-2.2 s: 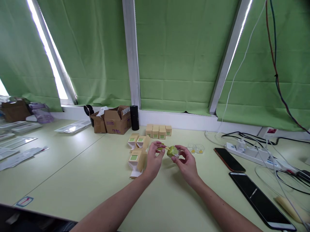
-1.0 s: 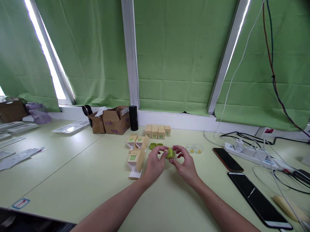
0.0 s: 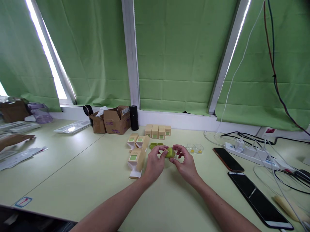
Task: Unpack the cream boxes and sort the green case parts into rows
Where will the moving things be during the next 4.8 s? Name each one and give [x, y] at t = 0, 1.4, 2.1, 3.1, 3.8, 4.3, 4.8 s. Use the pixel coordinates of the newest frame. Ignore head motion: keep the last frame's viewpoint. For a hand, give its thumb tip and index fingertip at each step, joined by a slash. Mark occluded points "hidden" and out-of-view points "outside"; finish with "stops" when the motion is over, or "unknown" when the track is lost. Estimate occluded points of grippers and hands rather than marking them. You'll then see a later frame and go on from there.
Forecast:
green plastic case: [170, 153] [162, 148] [163, 149] [163, 149] [165, 152] [172, 149] [174, 149]
pale pink cylindrical insert: [173, 154] [165, 151] [166, 151] [167, 151] [169, 153] [176, 151] [179, 151]
left hand: [166, 150]/[167, 152] [159, 144]/[158, 147] [160, 144]/[159, 147] [161, 144]/[159, 147] [164, 150]/[162, 153] [160, 145]/[161, 153] [161, 145]/[160, 151]
right hand: [171, 158]/[173, 147] [205, 150]/[201, 143] [210, 157]/[203, 148] [200, 154]/[193, 150] [174, 155]/[165, 150] [175, 150]/[174, 147] [178, 149]/[176, 150]

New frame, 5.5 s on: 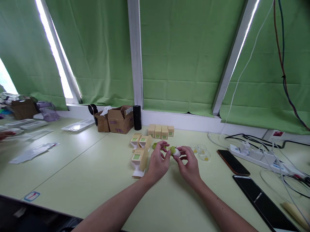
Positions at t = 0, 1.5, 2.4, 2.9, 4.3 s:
green plastic case: [173, 151] [172, 153] [172, 152] [172, 152] [167, 145]
pale pink cylindrical insert: [177, 153] [176, 154] [177, 154] [177, 152] [186, 148]
left hand: [171, 151]/[168, 144] [173, 154]/[175, 150] [172, 156]/[175, 148] [175, 156]/[174, 148] [167, 147]/[166, 140]
right hand: [175, 155]/[177, 150] [177, 157]/[173, 150] [176, 156]/[175, 150] [177, 153]/[176, 150] [185, 148]/[185, 144]

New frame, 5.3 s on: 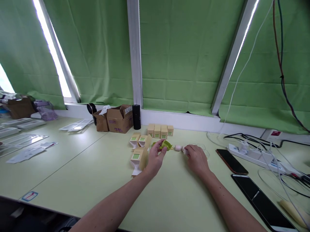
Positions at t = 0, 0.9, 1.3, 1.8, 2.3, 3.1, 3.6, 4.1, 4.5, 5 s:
green plastic case: [166, 145] [167, 145] [167, 145] [170, 147] [174, 150] [179, 153] [178, 153] [177, 154] stops
left hand: [167, 147]/[165, 140] [167, 146]/[166, 140] [167, 146]/[166, 140] [172, 151]/[167, 143] [177, 157]/[170, 150] [173, 153]/[173, 148] [172, 155]/[174, 151] [171, 153]/[174, 153] stops
right hand: [192, 154]/[185, 150] [192, 157]/[183, 147] [192, 157]/[183, 147] [182, 153]/[178, 146] [176, 157]/[178, 147] [177, 158]/[178, 149] [177, 158]/[176, 148] stops

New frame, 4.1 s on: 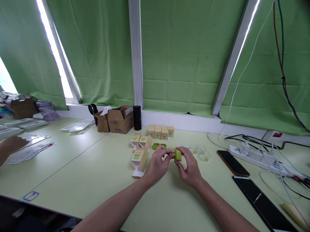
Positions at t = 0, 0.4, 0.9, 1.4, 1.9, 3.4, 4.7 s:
left hand: [172, 154]/[174, 154] [172, 155]/[174, 155] [172, 155]/[174, 156] [173, 156]/[174, 151] [172, 159]/[173, 147] [172, 160]/[178, 152] [171, 159]/[177, 151]
right hand: [177, 160]/[176, 150] [177, 161]/[175, 150] [177, 161]/[175, 150] [177, 157]/[175, 146] [177, 157]/[178, 146] [181, 157]/[175, 155] [180, 156]/[176, 157]

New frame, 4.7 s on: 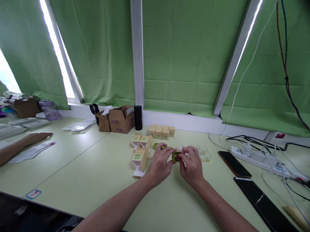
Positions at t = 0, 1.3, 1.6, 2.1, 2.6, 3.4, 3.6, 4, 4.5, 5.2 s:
green plastic case: [176, 157] [175, 155] [175, 155] [173, 154] [165, 146] [163, 145] [162, 144] [163, 144] [163, 145] [166, 151]
left hand: [172, 159]/[178, 151] [171, 157]/[176, 150] [171, 157]/[176, 150] [169, 156]/[174, 149] [164, 151]/[163, 141] [164, 149]/[160, 140] [164, 147]/[160, 140] [161, 142]/[162, 147] [163, 143]/[163, 148] [163, 155]/[166, 160]
right hand: [181, 157]/[178, 158] [181, 157]/[177, 158] [181, 157]/[176, 158] [180, 157]/[176, 158] [180, 156]/[177, 157] [175, 152]/[174, 154] [176, 153]/[174, 153] [173, 166]/[171, 167] stops

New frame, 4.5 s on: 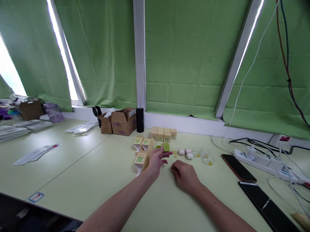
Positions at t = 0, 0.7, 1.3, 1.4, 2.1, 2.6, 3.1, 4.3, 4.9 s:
green plastic case: [166, 148] [168, 153] [166, 156] [166, 156] [167, 155] [166, 155] [165, 154] hidden hidden
cream box with green label: [173, 134] [173, 134] [173, 134] [173, 134] [173, 134] [173, 134] [173, 134] [177, 163] [178, 163]
left hand: [165, 146]/[165, 151] [165, 158]/[168, 163] [161, 160]/[165, 164] [160, 160]/[165, 164] [164, 160]/[166, 158] [170, 163]/[170, 164] [171, 163]/[171, 164] [166, 158]/[171, 155] [169, 162]/[174, 155]
right hand: [176, 170]/[173, 172] [176, 170]/[173, 172] [176, 170]/[173, 172] [176, 170]/[173, 172] [175, 170]/[172, 172] [181, 147]/[177, 139] [177, 137]/[174, 128] [180, 166]/[180, 155] [183, 169]/[182, 154]

